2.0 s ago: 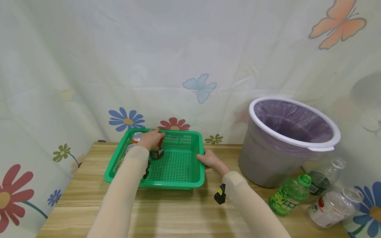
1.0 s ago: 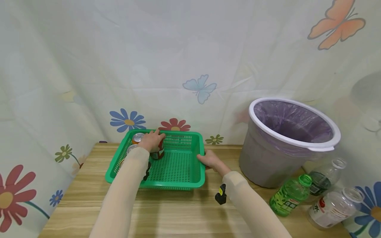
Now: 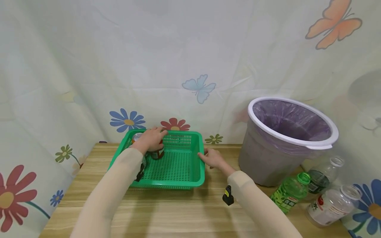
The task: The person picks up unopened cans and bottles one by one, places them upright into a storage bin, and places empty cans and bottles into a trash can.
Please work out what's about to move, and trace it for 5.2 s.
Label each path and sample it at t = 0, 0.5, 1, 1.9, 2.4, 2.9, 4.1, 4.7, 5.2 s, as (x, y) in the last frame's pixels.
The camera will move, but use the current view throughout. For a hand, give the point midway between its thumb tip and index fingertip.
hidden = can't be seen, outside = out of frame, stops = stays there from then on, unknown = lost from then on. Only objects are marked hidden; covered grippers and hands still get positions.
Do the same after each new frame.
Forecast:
left hand: (170, 139) (175, 141) (183, 144) (207, 148) (223, 143) (235, 134) (251, 118) (257, 118) (258, 118)
right hand: (202, 152) (208, 152) (211, 156) (220, 168) (231, 173) (249, 173) (299, 179) (316, 184) (319, 185)

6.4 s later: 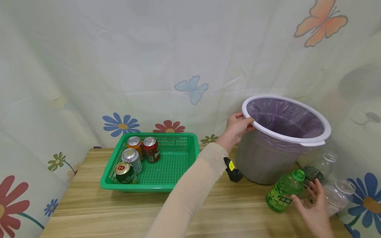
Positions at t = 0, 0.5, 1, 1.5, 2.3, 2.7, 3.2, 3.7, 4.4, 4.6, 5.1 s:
green plastic tea bottle: (285, 192) (285, 192) (285, 191) (285, 190) (284, 189) (285, 189) (287, 188) (291, 183) (296, 173) (297, 171) (301, 166)
right hand: (305, 184) (299, 185) (295, 184) (289, 183) (290, 184) (290, 182) (291, 183) (294, 178) (297, 169) (298, 167) (302, 161)

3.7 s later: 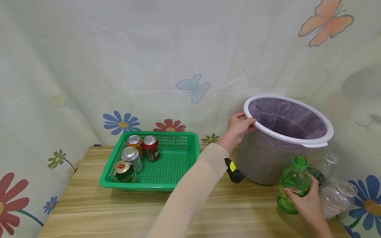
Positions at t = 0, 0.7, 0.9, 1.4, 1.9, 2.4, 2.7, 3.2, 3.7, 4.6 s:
green plastic tea bottle: (294, 186) (300, 177) (301, 175) (305, 170) (311, 166) (323, 156) (332, 146) (338, 131) (336, 118) (329, 101)
right hand: (296, 179) (298, 170) (300, 168) (303, 162) (310, 158) (320, 146) (327, 136) (335, 121) (332, 109) (319, 95)

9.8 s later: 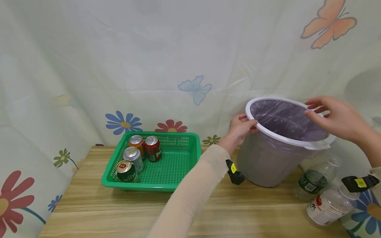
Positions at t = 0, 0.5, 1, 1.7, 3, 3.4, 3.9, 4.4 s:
right hand: (304, 109) (315, 121) (327, 134) (349, 147) (367, 180) (362, 186) (355, 193) (350, 197)

